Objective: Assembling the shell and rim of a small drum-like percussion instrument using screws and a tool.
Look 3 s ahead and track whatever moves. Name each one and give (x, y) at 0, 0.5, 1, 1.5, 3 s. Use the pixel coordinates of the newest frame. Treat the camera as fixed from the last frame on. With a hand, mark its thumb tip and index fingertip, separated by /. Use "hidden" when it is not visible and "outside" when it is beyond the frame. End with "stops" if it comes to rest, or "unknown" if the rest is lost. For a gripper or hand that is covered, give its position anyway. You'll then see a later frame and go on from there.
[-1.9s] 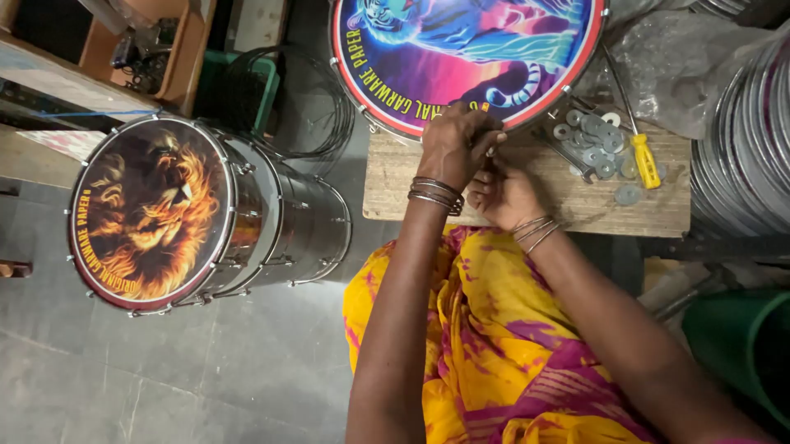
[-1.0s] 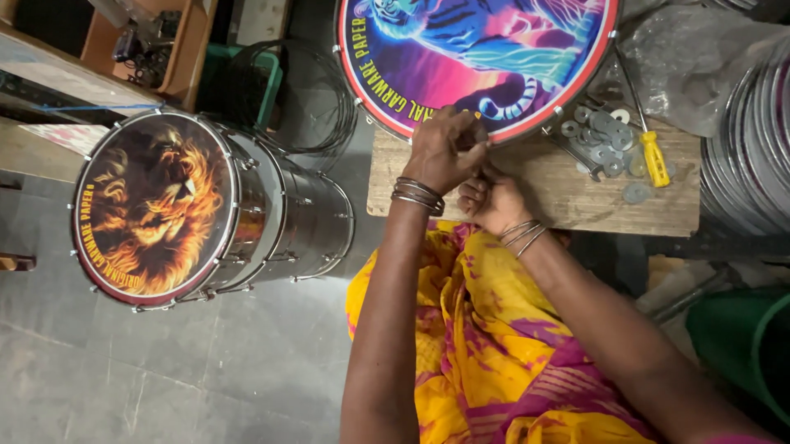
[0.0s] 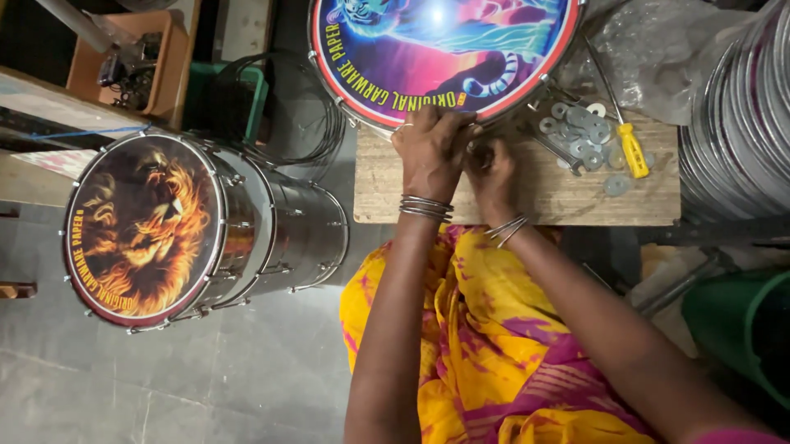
left hand: (476, 130)/(472, 119) (479, 126)/(471, 115) (478, 125)/(470, 114) (479, 124)/(471, 113) (449, 223)/(428, 186)
right hand: (464, 153)/(475, 149) (469, 149)/(476, 144) (472, 147)/(476, 146) (469, 148)/(475, 138) (519, 201)/(519, 182)

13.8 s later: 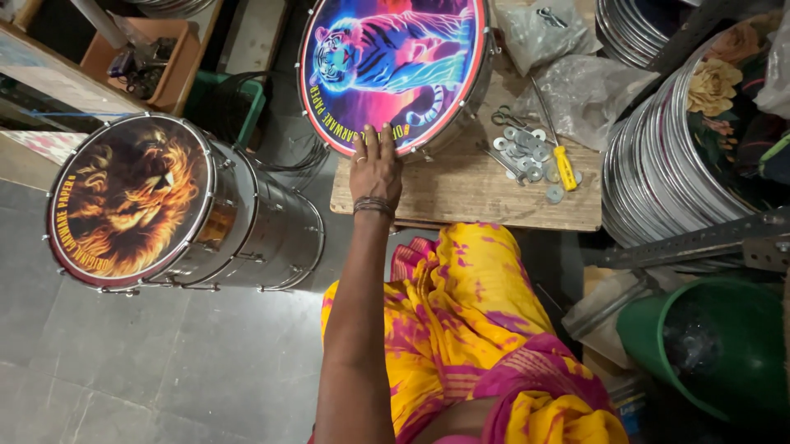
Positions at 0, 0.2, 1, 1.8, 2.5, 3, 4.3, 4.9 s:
small steel drum with tiger-print head: (395, 64) (398, 67) (400, 72) (415, 64) (425, 61) (431, 64) (440, 66) (442, 66)
left hand: (397, 155)/(384, 123) (401, 156)/(386, 122) (453, 134)/(384, 107) (489, 119)/(475, 111) (493, 129)/(482, 121) (492, 132)/(482, 127) (516, 133)/(505, 127) (512, 136)/(496, 133)

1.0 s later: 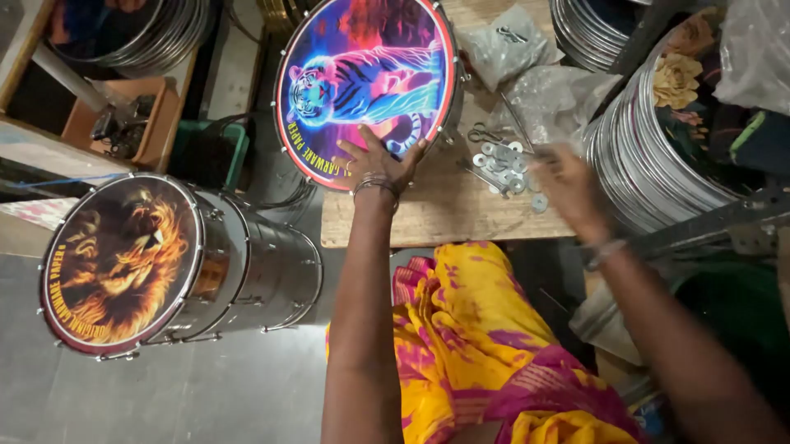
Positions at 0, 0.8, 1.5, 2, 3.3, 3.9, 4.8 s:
small steel drum with tiger-print head: (368, 92) (381, 83) (390, 79) (396, 81) (406, 82) (408, 82) (403, 87)
left hand: (426, 145)/(357, 127) (457, 127)/(442, 121) (462, 136)/(451, 130) (463, 139)/(452, 135) (485, 138)/(474, 133) (482, 141)/(466, 139) (474, 147)/(461, 143)
right hand: (541, 163)/(543, 150) (452, 154)/(459, 150) (453, 165)/(457, 154) (457, 165)/(458, 161) (472, 168)/(476, 162) (468, 169)/(473, 166) (466, 171)/(470, 159)

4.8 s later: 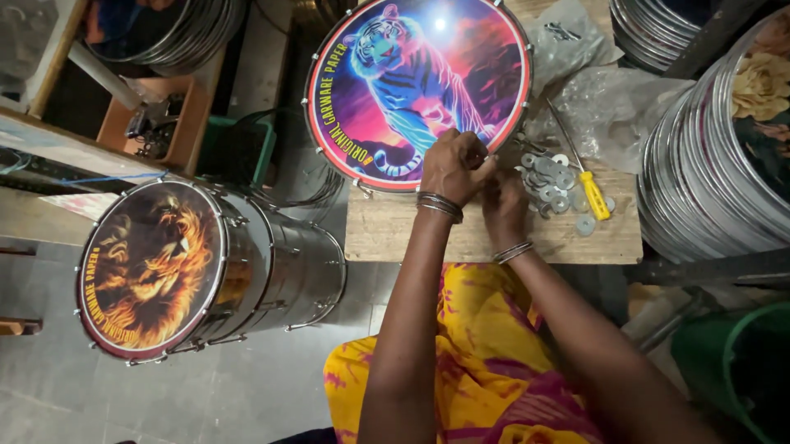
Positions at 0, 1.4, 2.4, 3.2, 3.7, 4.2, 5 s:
small steel drum with tiger-print head: (417, 94) (422, 89) (433, 171) (453, 185) (455, 179) (392, 138) (391, 157)
left hand: (493, 160)/(479, 156) (489, 160)/(473, 158) (484, 245)/(469, 243) (479, 223)/(465, 223) (467, 280)/(443, 205) (417, 178)/(311, 123) (342, 76)/(327, 47)
right hand: (486, 181)/(490, 169) (479, 182)/(483, 179) (495, 257)/(506, 253) (495, 258)/(497, 247) (488, 231)/(507, 223) (394, 121)/(408, 104) (543, 166)/(548, 161)

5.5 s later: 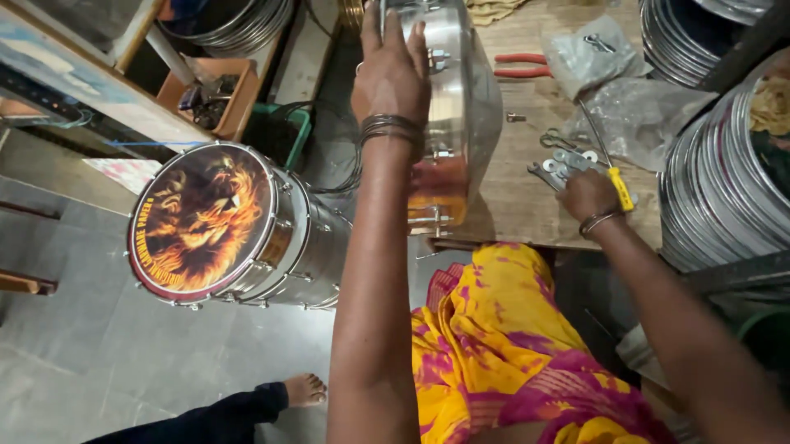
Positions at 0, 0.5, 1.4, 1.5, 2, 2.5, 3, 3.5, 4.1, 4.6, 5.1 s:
small steel drum with tiger-print head: (438, 111) (435, 119) (430, 113) (431, 114) (422, 116) (419, 112) (424, 114) (424, 117) stops
metal spanner: (548, 179) (543, 178) (595, 88) (594, 86) (469, 51) (447, 35) (464, 11) (463, 12) (462, 13) (459, 75) outside
left hand: (418, 29)/(393, 11) (417, 42)/(386, 6) (418, 40)/(404, 43) (419, 41)/(404, 43) (424, 46)/(405, 48) (425, 46)/(406, 46) (432, 56)/(412, 54) (433, 61)/(411, 59) (426, 60)/(406, 59) (427, 54)/(406, 55) (432, 64)/(410, 60)
right hand: (560, 191)/(571, 187) (563, 185)/(564, 184) (609, 73)/(619, 82) (619, 49)/(630, 57) (493, 21)/(516, 20) outside outside unknown

